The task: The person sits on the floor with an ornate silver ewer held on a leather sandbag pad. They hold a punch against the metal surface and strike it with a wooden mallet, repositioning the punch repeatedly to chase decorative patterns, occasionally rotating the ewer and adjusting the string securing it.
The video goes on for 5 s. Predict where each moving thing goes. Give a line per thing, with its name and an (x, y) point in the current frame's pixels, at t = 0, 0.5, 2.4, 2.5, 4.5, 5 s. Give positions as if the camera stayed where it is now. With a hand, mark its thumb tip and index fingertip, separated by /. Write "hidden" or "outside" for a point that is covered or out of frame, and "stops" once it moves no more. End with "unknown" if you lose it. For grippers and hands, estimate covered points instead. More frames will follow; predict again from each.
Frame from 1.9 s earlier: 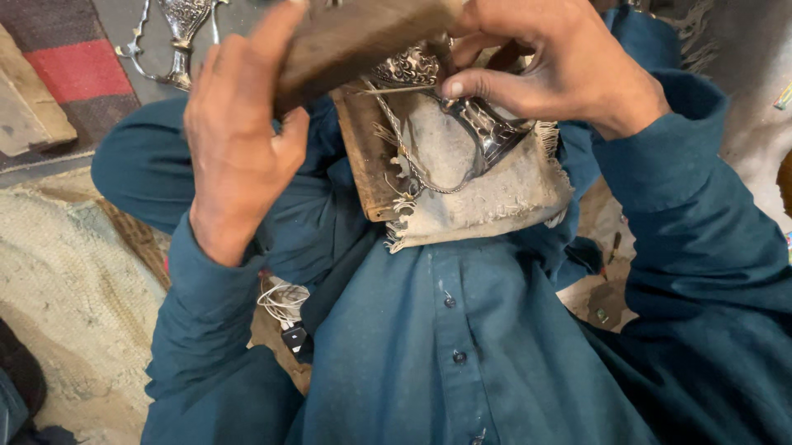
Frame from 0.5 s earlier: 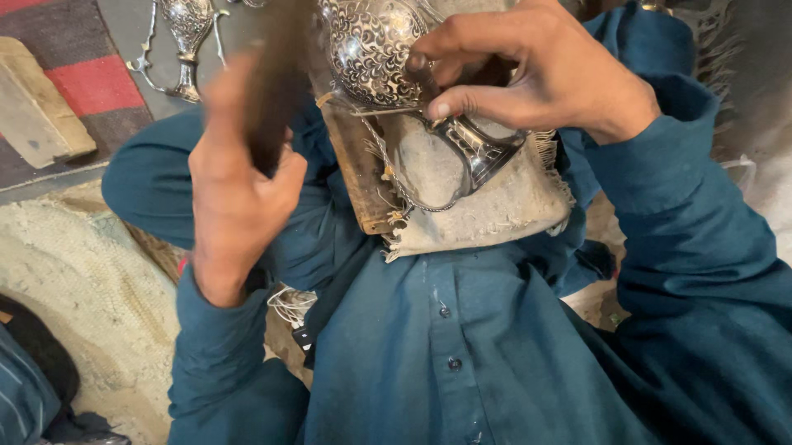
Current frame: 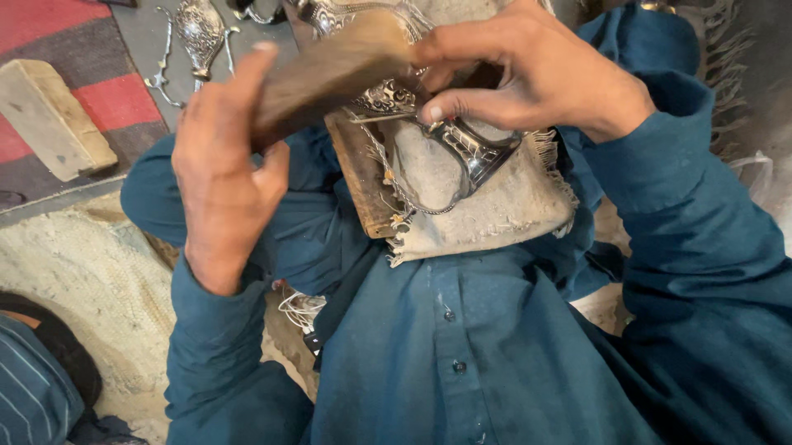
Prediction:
ornate silver ewer: (384, 89) (369, 57) hidden outside hidden hidden
wooden mallet stick: (324, 77) (216, 63) (344, 234) stops
metal punch: (420, 87) (408, 85) (603, 24) (611, 31) (546, 69) (547, 97)
securing string: (384, 117) (384, 117) outside hidden (416, 76) (411, 100)
right hand: (436, 117)/(413, 62) (432, 117)/(402, 59) outside/(564, 2) outside/(579, 13) (521, 48)/(520, 64) (490, 94)/(522, 73)

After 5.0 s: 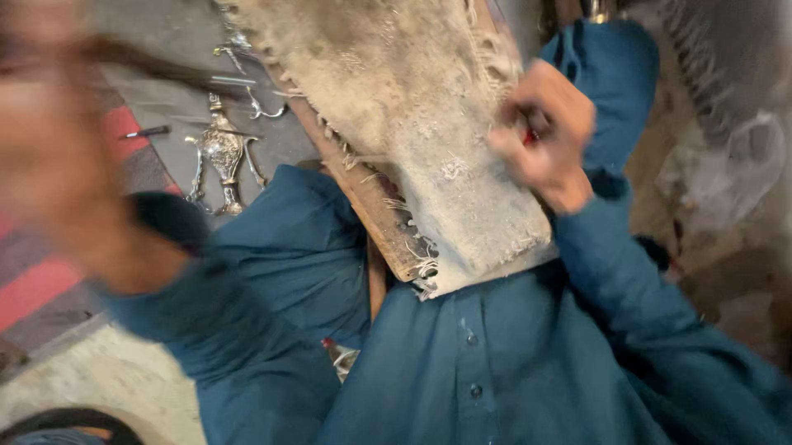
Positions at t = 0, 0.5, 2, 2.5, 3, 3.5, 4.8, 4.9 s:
ornate silver ewer: (130, 56) (415, 100) (395, 108) (388, 115) (386, 112) (383, 112) (368, 106) (368, 106)
metal punch: (535, 121) hidden hidden hidden hidden hidden (515, 64) (515, 65)
securing string: (415, 151) (468, 212) hidden hidden hidden hidden (426, 81) (431, 83)
left hand: (116, 45)/(31, 24) (439, 88)/(382, 26) (396, 194)/(397, 173) (498, 225)/(511, 186) (506, 219)/(512, 192) (502, 223)/(507, 197) (395, 220)/(389, 208) (359, 209)/(354, 192)
right hand: (484, 131)/(507, 106) (541, 144)/(570, 104) unknown

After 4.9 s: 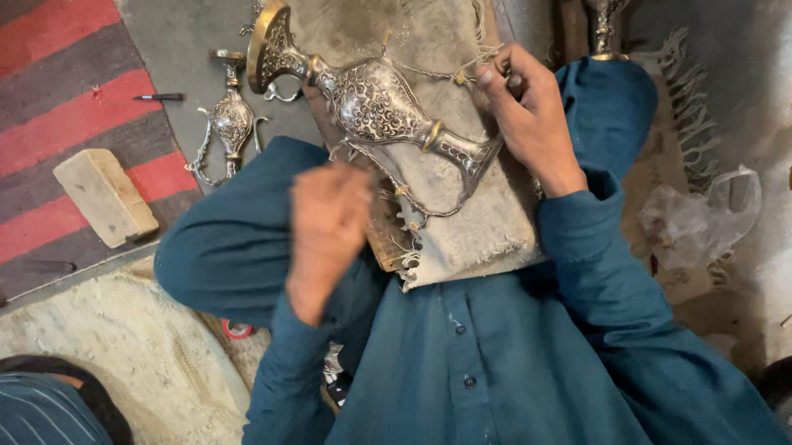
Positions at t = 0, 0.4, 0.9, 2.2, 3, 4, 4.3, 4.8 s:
ornate silver ewer: (372, 103) (372, 103) (372, 103) (372, 103) (399, 137) (408, 137) stops
wooden mallet stick: hidden hidden hidden hidden hidden hidden (331, 282) (162, 260)
metal punch: (512, 82) (515, 90) (519, 79) hidden (570, 111) (631, 93) (580, 107) (487, 132)
securing string: (436, 87) (435, 92) (433, 102) (419, 95) (467, 155) (435, 163) stops
left hand: (353, 193)/(351, 177) (308, 89)/(305, 75) (307, 63)/(286, 32) (348, 159)/(338, 147) (423, 232)/(388, 197) (387, 221)/(377, 208) (324, 259)/(331, 231) (257, 282)/(206, 221)
right hand: (480, 71)/(496, 89) (484, 74)/(494, 85) (477, 73)/(497, 62) (500, 44)/(497, 50) (542, 100)/(548, 92) (644, 85)/(661, 70) (559, 126)/(578, 94) (480, 155)/(483, 118)

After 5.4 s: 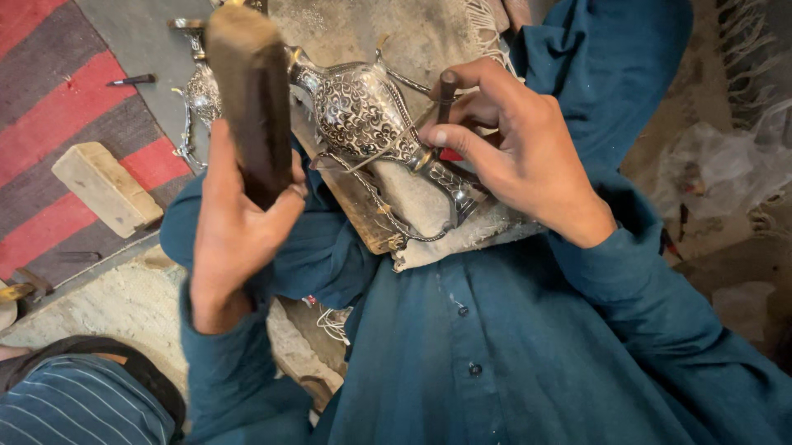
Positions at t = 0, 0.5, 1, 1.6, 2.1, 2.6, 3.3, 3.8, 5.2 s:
wooden mallet stick: (254, 111) (310, 82) (305, 80) (299, 62) (304, 84) (294, 99) (312, 82) (316, 77) (317, 61)
left hand: (298, 183)/(264, 131) (270, 155)/(269, 64) (279, 137)/(295, 36) (266, 126)/(283, 32) (266, 120)/(278, 38) (281, 163)/(279, 67) (276, 135)/(286, 31) (277, 111)/(291, 39) (278, 117)/(290, 50)
right hand: (436, 132)/(443, 86) (434, 128)/(441, 76) (432, 128)/(444, 71) (432, 130)/(432, 83) (431, 134)/(433, 91) (443, 135)/(454, 91) (444, 133)/(461, 90) (441, 133)/(452, 87) (445, 137)/(448, 98)

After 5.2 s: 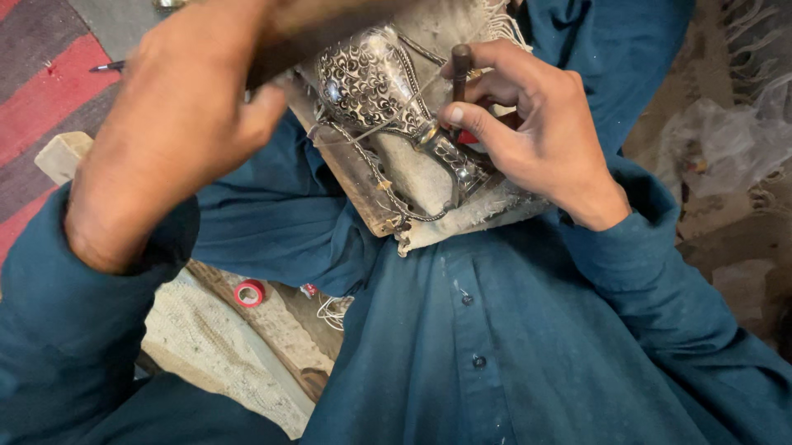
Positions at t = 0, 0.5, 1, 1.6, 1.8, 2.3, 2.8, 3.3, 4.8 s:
wooden mallet stick: (316, 25) (267, 34) (330, 52) (335, 45) (328, 40) (322, 31) (293, 34) (330, 58) (298, 36)
metal punch: (459, 79) (466, 88) (470, 83) (467, 81) (466, 81) (467, 81) (464, 86) (461, 90) (459, 95)
left hand: (274, 89)/(287, 11) (261, 82)/outside (285, 124)/(291, 33) (276, 106)/(298, 6) (270, 89)/(289, 8) (264, 84)/(288, 6) (279, 96)/(290, 7) (281, 92)/outside (281, 107)/(297, 6)
right hand: (451, 111)/(454, 67) (459, 121)/(458, 80) (461, 115)/(472, 66) (456, 114)/(470, 66) (455, 114)/(472, 62) (458, 115)/(470, 67) (457, 118)/(463, 70) (457, 121)/(457, 79) (457, 127)/(457, 81)

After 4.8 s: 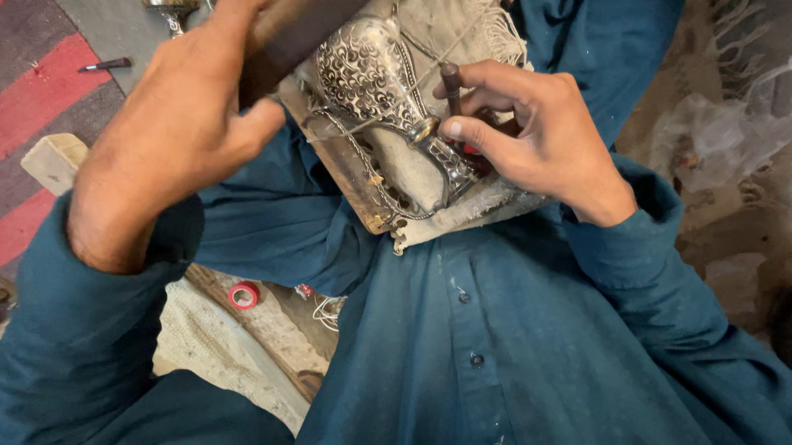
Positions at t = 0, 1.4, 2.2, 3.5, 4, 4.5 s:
wooden mallet stick: (291, 37) (324, 74) (173, 117) (317, 128) (324, 127) (329, 112)
metal punch: (453, 94) (453, 95) (521, 68) (475, 128) (469, 129) (466, 129)
left hand: (275, 108)/(289, 6) (290, 141)/(308, 43) (249, 171)/(193, 105) (274, 169)/(271, 114) (270, 157)/(280, 124) (270, 149)/(275, 125)
right hand: (451, 126)/(450, 80) (449, 127)/(456, 79) (498, 97)/(508, 51) (462, 144)/(475, 120) (457, 146)/(468, 115) (458, 149)/(467, 113)

